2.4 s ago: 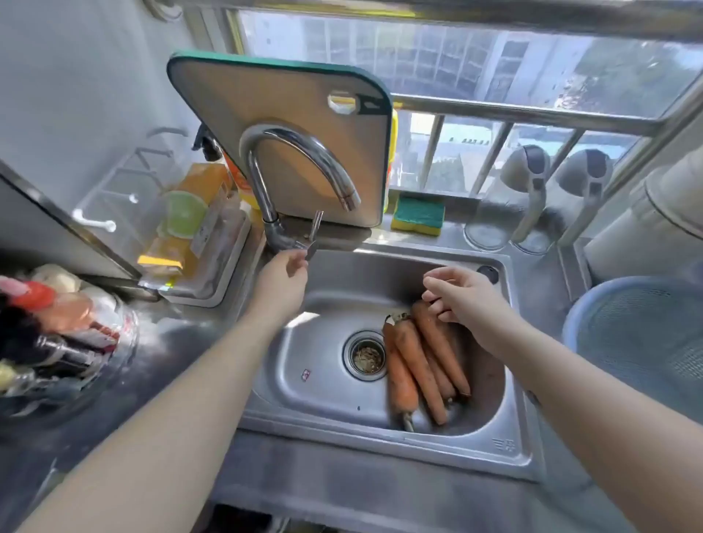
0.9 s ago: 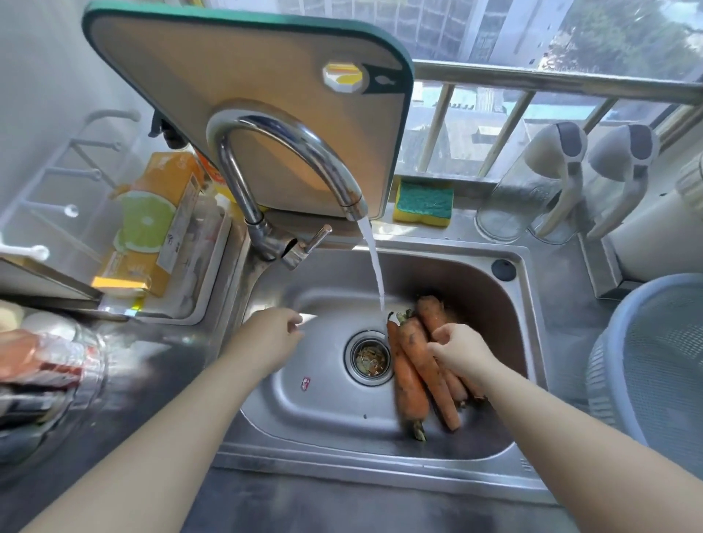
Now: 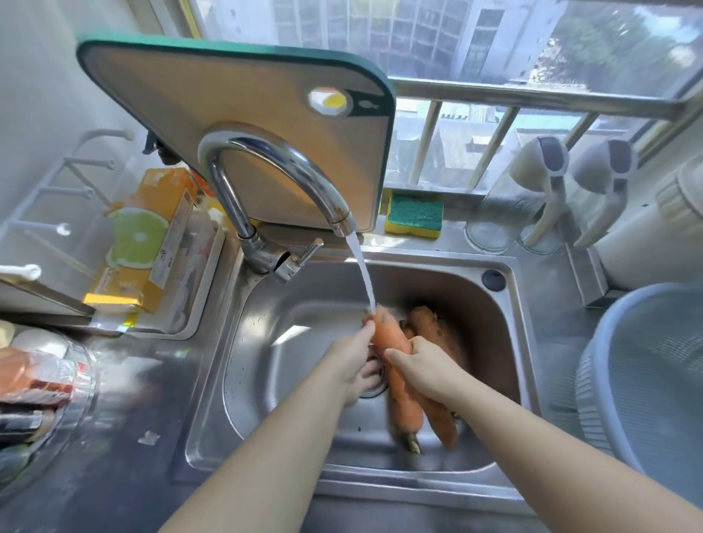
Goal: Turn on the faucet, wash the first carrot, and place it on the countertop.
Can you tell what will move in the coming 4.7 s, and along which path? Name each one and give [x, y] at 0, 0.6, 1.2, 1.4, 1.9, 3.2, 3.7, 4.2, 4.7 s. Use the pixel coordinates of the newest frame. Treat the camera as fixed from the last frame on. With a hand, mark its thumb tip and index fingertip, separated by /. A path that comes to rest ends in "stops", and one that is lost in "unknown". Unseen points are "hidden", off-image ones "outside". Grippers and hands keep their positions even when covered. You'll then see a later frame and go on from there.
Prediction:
long orange carrot: [409, 371] [411, 362] [404, 351] [407, 350] [397, 337] [386, 322] [386, 314] [375, 306] [361, 315]
left hand: [376, 325]/[382, 333] [356, 293]/[379, 304] [343, 291]/[373, 299] [350, 286]/[375, 296] [360, 292]/[368, 303] [359, 272]/[370, 284] [356, 278]/[355, 289] [343, 274]/[327, 290] [357, 336]/[345, 313]
right hand: [386, 346]/[400, 353] [377, 334]/[394, 359] [371, 327]/[389, 344] [372, 321]/[385, 350] [397, 357]/[406, 342] [395, 353]/[404, 350] [407, 335]/[404, 332] [395, 316]/[384, 311] [352, 316]/[394, 309]

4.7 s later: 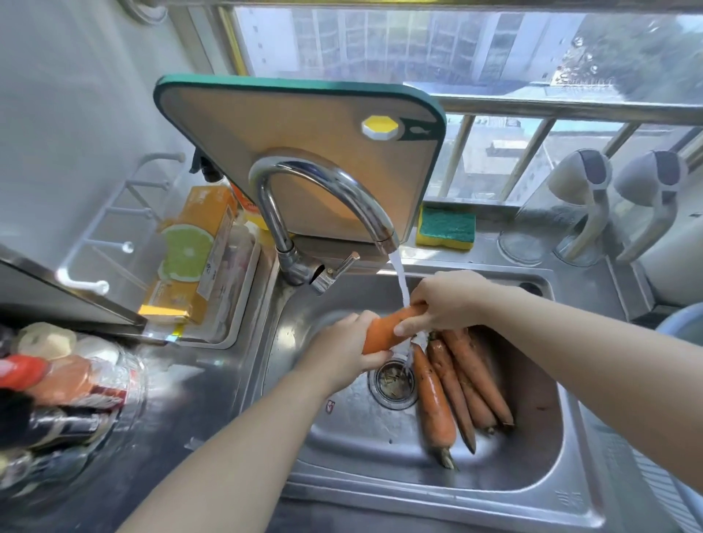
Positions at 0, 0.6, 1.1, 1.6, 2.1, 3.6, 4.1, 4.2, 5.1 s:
long orange carrot: [395, 327] [399, 329] [393, 350] [388, 349] [375, 352] [372, 346] [393, 340] [397, 331] [382, 338]
left hand: [394, 350]/[381, 326] [400, 351]/[382, 349] [395, 345]/[398, 370] [378, 372]/[363, 349] [377, 369]/[369, 379] [367, 388]/[355, 357] [398, 361]/[390, 348] [403, 351]/[390, 359] [389, 351]/[377, 362]
right hand: [389, 329]/[430, 323] [387, 306]/[403, 300] [380, 304]/[392, 311] [401, 311]/[425, 310] [396, 295]/[396, 305] [398, 294]/[391, 296] [407, 285]/[410, 298] [393, 299]/[395, 303] [377, 314]/[378, 311]

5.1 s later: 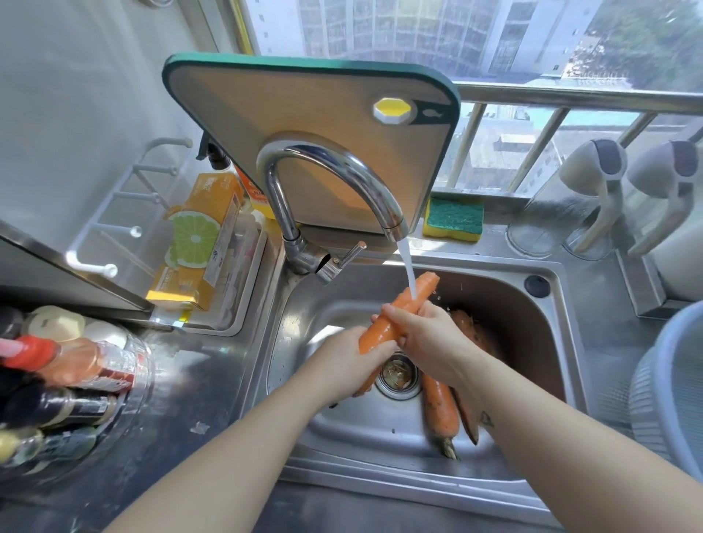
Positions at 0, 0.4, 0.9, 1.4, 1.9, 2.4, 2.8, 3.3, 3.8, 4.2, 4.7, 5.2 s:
long orange carrot: [388, 327] [393, 333] [383, 339] [385, 334] [428, 325] [423, 310] [423, 310] [422, 303] [427, 322] [438, 320] [456, 350] [448, 331]
left hand: [395, 340]/[383, 351] [398, 358]/[383, 359] [386, 352]/[379, 357] [370, 319]/[398, 361] [425, 304]/[426, 340] [420, 308]/[426, 329] [424, 293]/[427, 325] [430, 311]/[419, 321] [424, 329]/[428, 316] [407, 281]/[405, 300] [409, 282]/[424, 288] [398, 277]/[412, 280]
right hand: [383, 304]/[384, 301] [386, 312]/[387, 309] [383, 289]/[392, 289] [425, 254]/[410, 275] [423, 288]/[418, 303] [421, 272]/[420, 279] [422, 271]/[425, 279] [424, 271]/[424, 279] [434, 343]/[428, 301] [467, 343]/[469, 338] [445, 385]/[458, 383] [461, 359]/[469, 353]

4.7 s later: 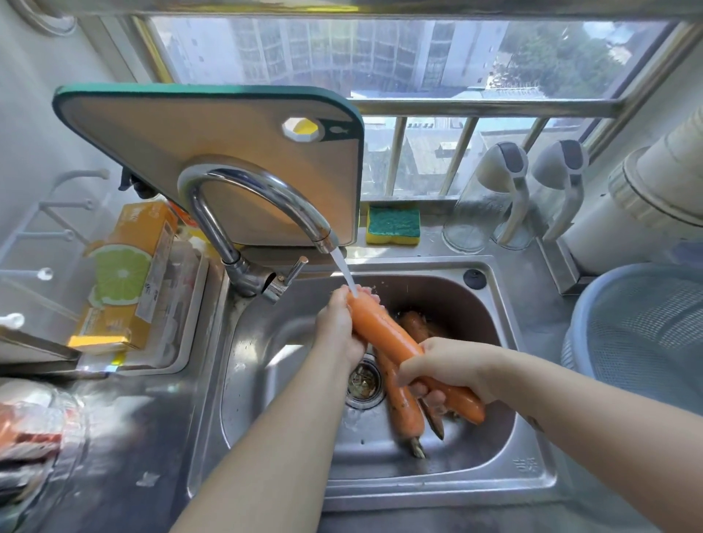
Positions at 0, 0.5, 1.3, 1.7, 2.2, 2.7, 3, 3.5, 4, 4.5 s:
long orange carrot: [403, 351] [396, 333] [384, 331] [392, 340] [385, 330] [389, 329] [364, 321] [309, 331] [403, 324] [406, 321]
left hand: [354, 290]/[367, 294] [344, 287]/[358, 288] [369, 292]/[340, 300] [328, 275]/[359, 291] [384, 311]/[313, 300] [323, 274]/[359, 291] [300, 307]/[307, 322] [254, 346]/[268, 356] [333, 297]/[359, 296] [344, 285]/[359, 281]
right hand: [396, 386]/[407, 382] [411, 358]/[418, 351] [398, 354]/[406, 350] [369, 329]/[381, 358] [377, 321]/[403, 355] [383, 346]/[393, 347] [387, 302]/[389, 303] [317, 280]/[319, 285] [418, 300]/[410, 320] [423, 313]/[410, 321]

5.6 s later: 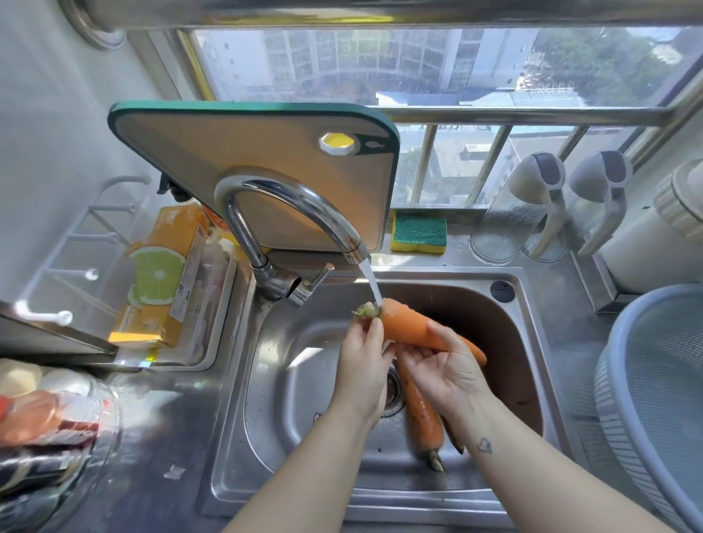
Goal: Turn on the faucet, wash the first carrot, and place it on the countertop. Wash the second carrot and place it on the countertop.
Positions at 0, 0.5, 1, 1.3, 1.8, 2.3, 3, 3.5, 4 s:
long orange carrot: [425, 332] [430, 325] [434, 321] [426, 315] [379, 359] [207, 431] [173, 427] stops
left hand: [379, 318]/[393, 306] [388, 310]/[391, 299] [378, 308]/[377, 298] [349, 340]/[361, 352] [368, 400]/[353, 342] [213, 455]/[188, 421] [270, 396]/[257, 359] [363, 389]/[364, 371] [356, 388]/[356, 371]
right hand: [419, 319]/[405, 318] [426, 306]/[407, 317] [423, 317]/[418, 302] [397, 335]/[404, 314] [350, 383]/[359, 368] [274, 395]/[273, 386] [383, 395]/[388, 408] [443, 360]/[457, 347] [411, 400]/[411, 353]

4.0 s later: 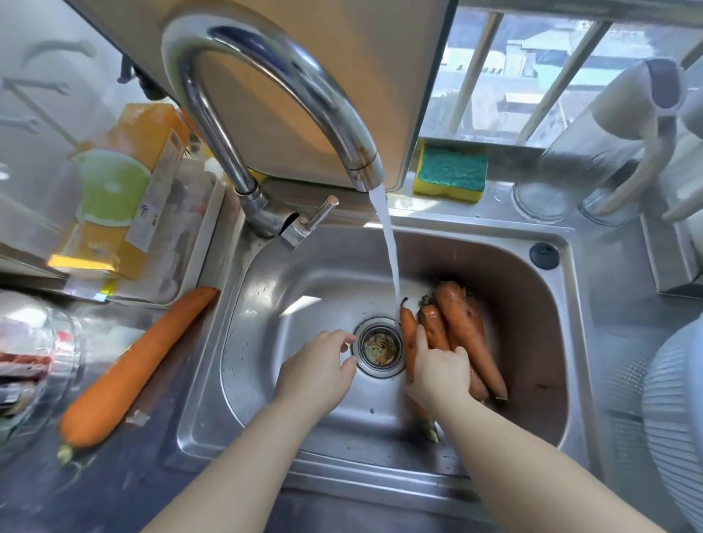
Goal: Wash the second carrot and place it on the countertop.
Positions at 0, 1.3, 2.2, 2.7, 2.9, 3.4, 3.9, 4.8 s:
thick orange carrot with green stem: [415, 371] [431, 339] [414, 309] [417, 310] [412, 309] [409, 303] [407, 297] [417, 297]
left hand: [352, 348]/[354, 329] [389, 283]/[401, 289] [384, 265]/[407, 280] [401, 285]/[415, 282] [403, 275]/[413, 281] [391, 286]/[402, 277] [394, 277]/[402, 270] [429, 267]/[404, 251]
right hand: [413, 366]/[420, 315] [440, 408]/[452, 360] [430, 354]/[437, 315] [431, 359]/[435, 316] [429, 356]/[431, 314] [430, 353]/[422, 291] [428, 346]/[419, 277] [417, 348]/[432, 332]

